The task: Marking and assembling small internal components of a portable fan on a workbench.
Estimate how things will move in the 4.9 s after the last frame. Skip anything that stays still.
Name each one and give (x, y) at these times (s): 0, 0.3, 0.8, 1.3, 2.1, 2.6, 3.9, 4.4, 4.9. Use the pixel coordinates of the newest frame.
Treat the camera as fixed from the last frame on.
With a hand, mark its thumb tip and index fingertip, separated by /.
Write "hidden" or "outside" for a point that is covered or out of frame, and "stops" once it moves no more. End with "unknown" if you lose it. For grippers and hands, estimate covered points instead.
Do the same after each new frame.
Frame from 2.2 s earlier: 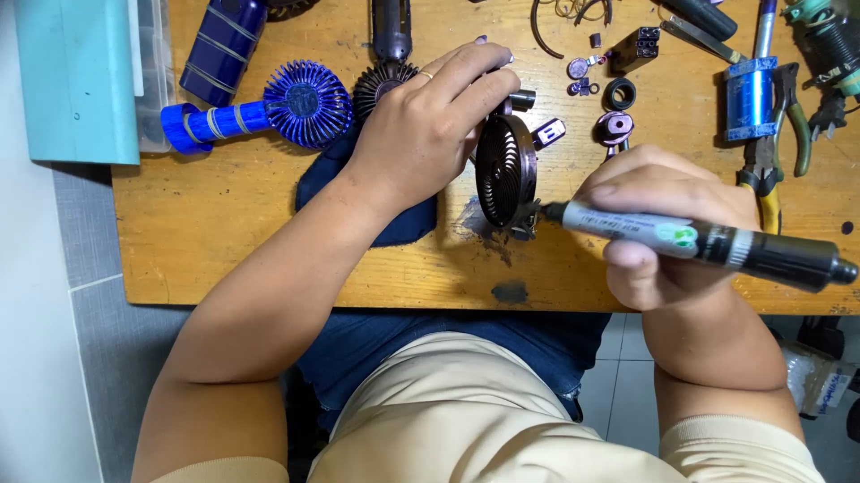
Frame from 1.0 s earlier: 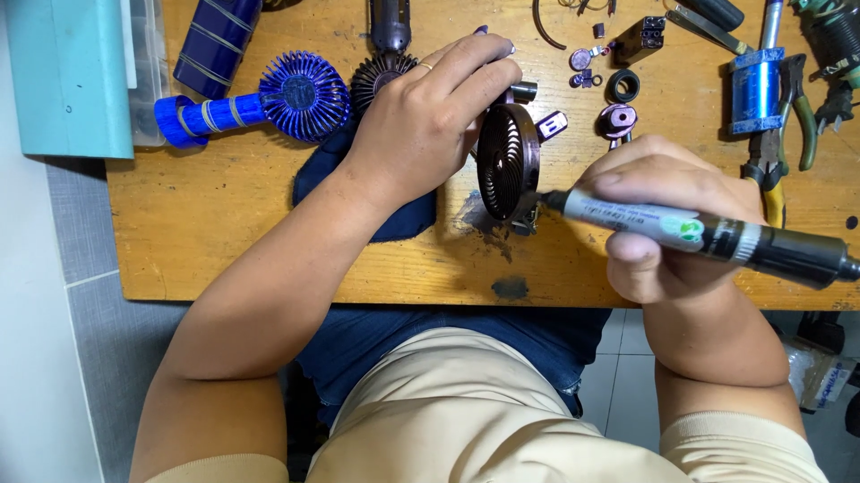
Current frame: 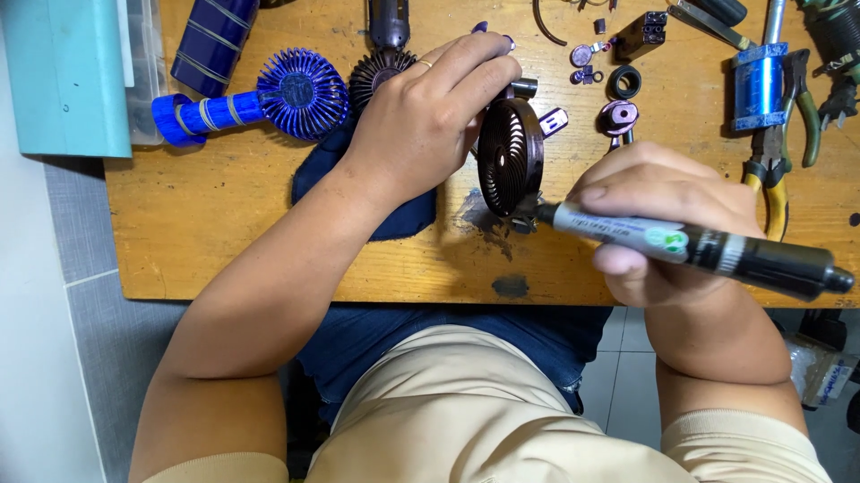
black marker with gray label: (688, 244) (693, 242) (710, 224) (705, 223) (686, 233) (688, 236) (696, 239) (686, 238) (694, 235)
dark purple fan housing with grille: (508, 129) (508, 132) (508, 136) (506, 137) (504, 138) (503, 141) stops
left hand: (476, 88)/(511, 69) (472, 85)/(510, 74) (480, 85)/(515, 78) (476, 84)/(518, 73) (483, 79)/(522, 75) (482, 79)/(521, 76) (477, 80)/(525, 82) stops
right hand: (603, 261)/(592, 205) (604, 256)/(589, 191) (640, 232)/(622, 171) (622, 235)/(612, 183) (597, 254)/(583, 206) (607, 257)/(594, 213) (609, 256)/(603, 201) (604, 256)/(591, 203) (616, 245)/(603, 207)

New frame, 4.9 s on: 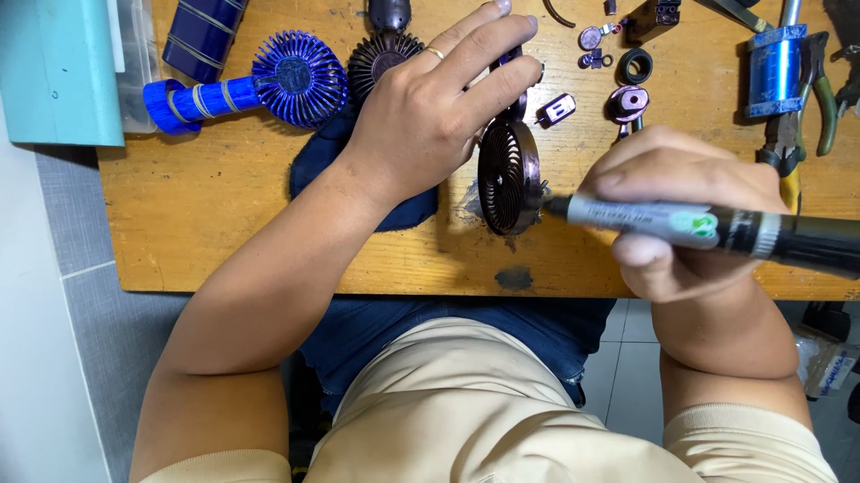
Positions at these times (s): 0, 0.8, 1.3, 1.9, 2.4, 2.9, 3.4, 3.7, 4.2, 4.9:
black marker with gray label: (707, 228) (712, 213) (707, 225) (716, 208) (722, 212) (727, 218) (733, 96) (617, 93) (692, 62) (701, 108)
dark purple fan housing with grille: (508, 136) (508, 136) (509, 136) (510, 137) (511, 138) (511, 138) (518, 159) (533, 198) (572, 160) (484, 84)
left hand: (477, 63)/(527, 68) (481, 64)/(530, 68) (484, 63)/(530, 68) (482, 65)/(530, 68) (486, 69)/(531, 70) (486, 67)/(532, 68) (516, 87)/(554, 81) (552, 128)/(583, 140) (528, 98)/(537, 8) (514, 72)/(510, 66)
right hand: (625, 239)/(611, 199) (637, 231)/(619, 165) (634, 240)/(621, 182) (646, 225)/(627, 166) (652, 229)/(634, 168) (652, 232)/(634, 177) (685, 96)/(707, 48) (596, 115)/(567, 65) (637, 76)/(652, 18) (698, 129)/(666, 40)

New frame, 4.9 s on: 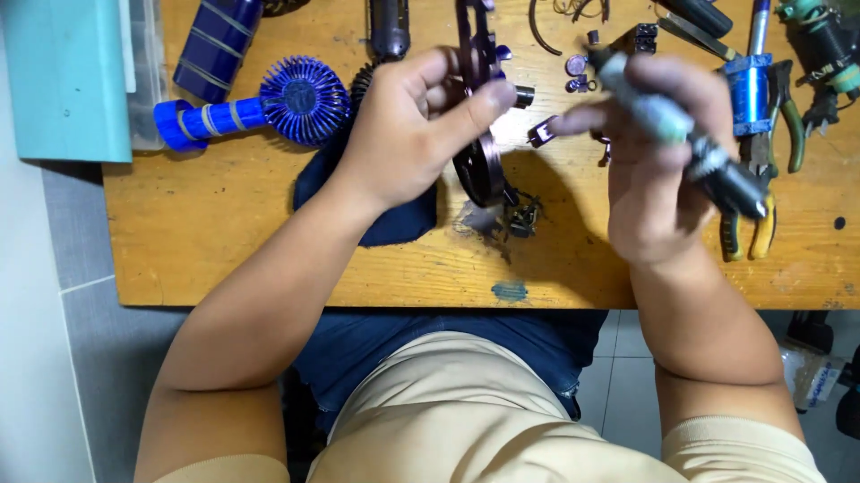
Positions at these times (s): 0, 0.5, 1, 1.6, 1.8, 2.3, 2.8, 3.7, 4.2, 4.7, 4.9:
black marker with gray label: (675, 130) (634, 221) (630, 218) (638, 227) (643, 220) (651, 218) (645, 216) (637, 215) stops
dark purple fan housing with grille: (478, 107) (479, 120) (479, 121) (483, 121) (483, 121) (482, 123) (481, 121) (481, 124) (486, 124) stops
left hand: (506, 97)/(502, 91) (500, 95)/(508, 104) (504, 98)/(508, 107) (506, 102)/(509, 109) (505, 103)/(511, 107) (507, 104)/(510, 111) (505, 105)/(511, 109) (507, 109)/(508, 113) (516, 122)/(514, 119) stops
right hand: (672, 148)/(641, 71) (576, 239)/(565, 180) (571, 235)/(557, 178) (568, 247)/(552, 200) (576, 240)/(554, 194) (582, 239)/(559, 193) (578, 235)/(557, 190) (573, 236)/(553, 182) (575, 230)/(554, 182) (571, 231)/(552, 180) (569, 235)/(553, 190)

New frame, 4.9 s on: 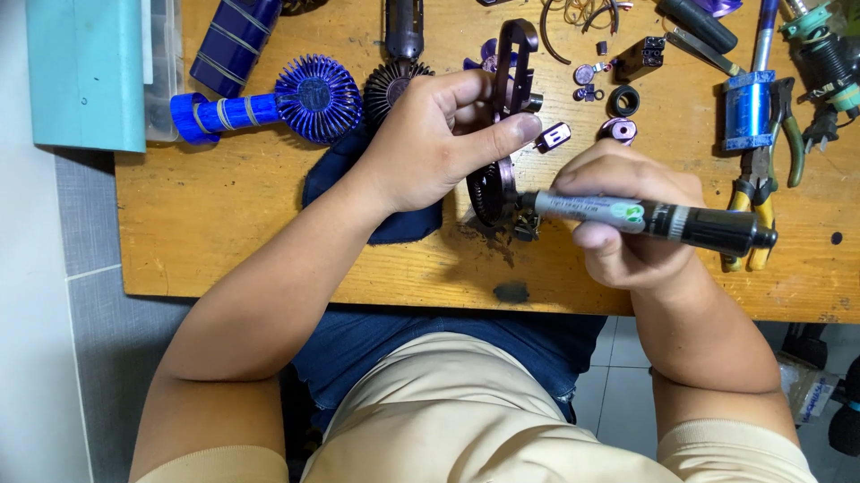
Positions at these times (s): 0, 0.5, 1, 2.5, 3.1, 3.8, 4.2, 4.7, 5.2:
left hand: (532, 129)/(527, 123) (529, 126)/(528, 121) (531, 127)/(527, 121) (535, 140)/(532, 125) (536, 144)/(540, 121) stops

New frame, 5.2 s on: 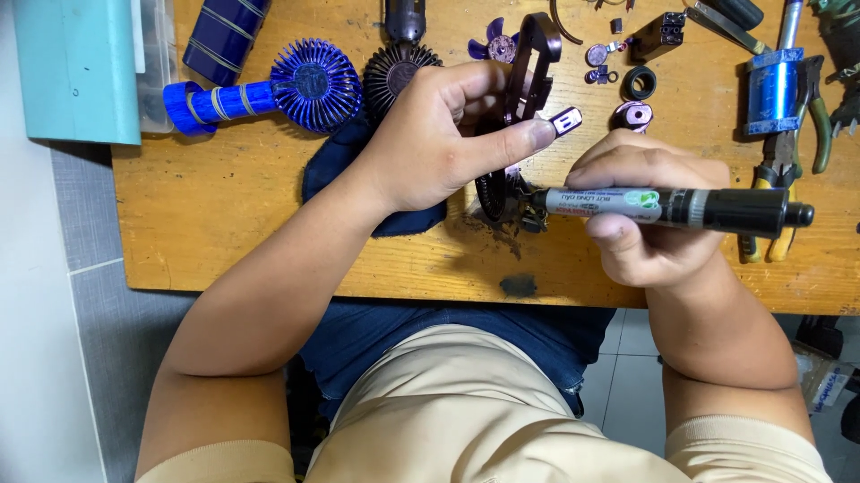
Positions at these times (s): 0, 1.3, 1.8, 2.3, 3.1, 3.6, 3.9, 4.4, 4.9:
black marker with gray label: (666, 207) (663, 214) (669, 212) (662, 224) (665, 221) (670, 220) (658, 223) (667, 220) (666, 221)
dark purple fan housing with grille: (516, 122) (523, 130) (527, 138) stops
left hand: (547, 135)/(546, 115) (550, 148)/(549, 122) (553, 166)/(547, 135) stops
right hand: (593, 220)/(573, 181) (587, 231)/(567, 190) (595, 228)/(574, 185) (587, 239)/(569, 196) (589, 238)/(572, 190) (592, 232)/(577, 180) (581, 241)/(565, 196) (588, 236)/(574, 191) (587, 237)/(576, 192)

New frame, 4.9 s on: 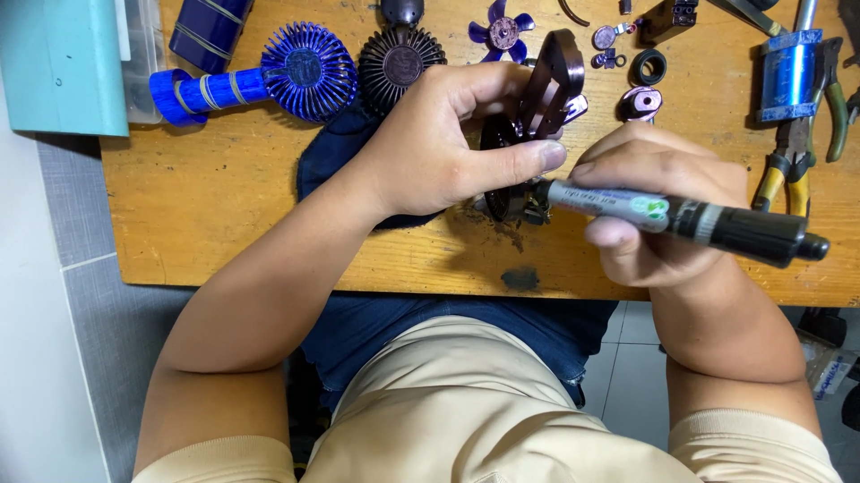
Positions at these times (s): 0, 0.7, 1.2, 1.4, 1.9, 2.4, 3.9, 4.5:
black marker with gray label: (677, 216) (673, 226) (699, 232) (788, 138) (670, 143) (766, 166) (679, 206) (776, 181)
dark purple fan housing with grille: (531, 129) (530, 129) (526, 120) (538, 134) (564, 161) (617, 144) (552, 121) (574, 134)
left hand: (559, 156)/(555, 125) (558, 156)/(554, 126) (555, 143)/(549, 119) (564, 165)/(561, 132) (570, 208)/(574, 161) (574, 239)/(573, 37) (543, 170)/(570, 113) (538, 163)/(590, 127)
right hand: (594, 232)/(582, 185) (589, 241)/(575, 188) (606, 246)/(584, 209) (762, 160)/(794, 101) (596, 190)/(665, 107) (782, 150)/(689, 101) (576, 264)/(677, 179) (699, 169)/(719, 99)

